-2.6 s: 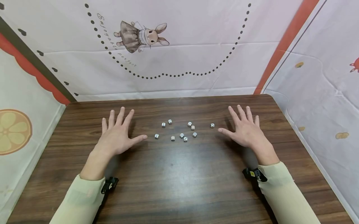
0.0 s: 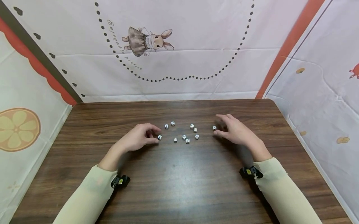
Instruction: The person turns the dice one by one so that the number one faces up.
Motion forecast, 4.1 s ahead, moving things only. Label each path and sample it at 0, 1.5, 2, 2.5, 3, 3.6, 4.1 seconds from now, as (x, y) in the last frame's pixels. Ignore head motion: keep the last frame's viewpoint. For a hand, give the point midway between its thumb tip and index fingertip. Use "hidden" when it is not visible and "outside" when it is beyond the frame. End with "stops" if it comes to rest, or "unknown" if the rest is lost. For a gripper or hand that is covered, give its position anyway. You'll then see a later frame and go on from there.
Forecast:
left hand: (157, 137) (152, 138) stops

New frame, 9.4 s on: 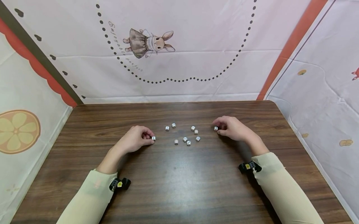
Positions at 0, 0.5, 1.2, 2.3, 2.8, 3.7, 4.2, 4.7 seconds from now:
small white die: (216, 129) (216, 129) (215, 127) (215, 128) (215, 128) (207, 138) (194, 154) (195, 158)
right hand: (214, 128) (213, 130) (213, 128) (215, 129) (215, 129) (206, 140) (194, 156) (194, 160)

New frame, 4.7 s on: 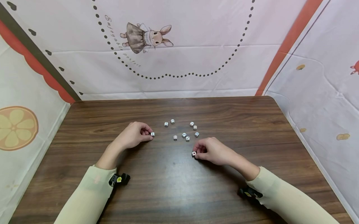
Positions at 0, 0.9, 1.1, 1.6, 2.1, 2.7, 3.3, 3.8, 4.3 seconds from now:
small white die: (194, 154) (192, 144) stops
small white die: (197, 134) (197, 134) (197, 134) (197, 134) (197, 134) (197, 135) (200, 130) (202, 125) (202, 126)
right hand: (193, 156) (191, 146) (190, 147) (191, 148) (196, 140) (194, 136) (197, 131) (201, 126) (201, 127)

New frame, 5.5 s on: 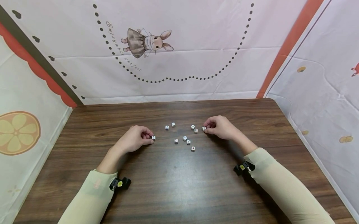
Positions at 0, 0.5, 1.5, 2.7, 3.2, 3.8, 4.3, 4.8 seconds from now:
small white die: (204, 129) (203, 135) (195, 148) stops
small white die: (188, 142) (188, 142) (188, 142) (188, 142) (189, 142) (191, 138) (199, 134) (201, 135)
right hand: (203, 130) (202, 136) (194, 150) (192, 144) (187, 143) (190, 140) (198, 136) (198, 137)

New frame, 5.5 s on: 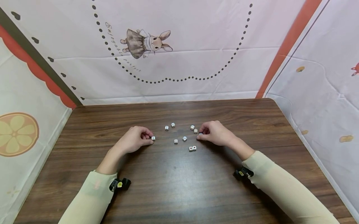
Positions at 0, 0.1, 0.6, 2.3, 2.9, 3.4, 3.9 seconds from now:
right hand: (197, 137) (197, 136) (199, 134) (200, 130) stops

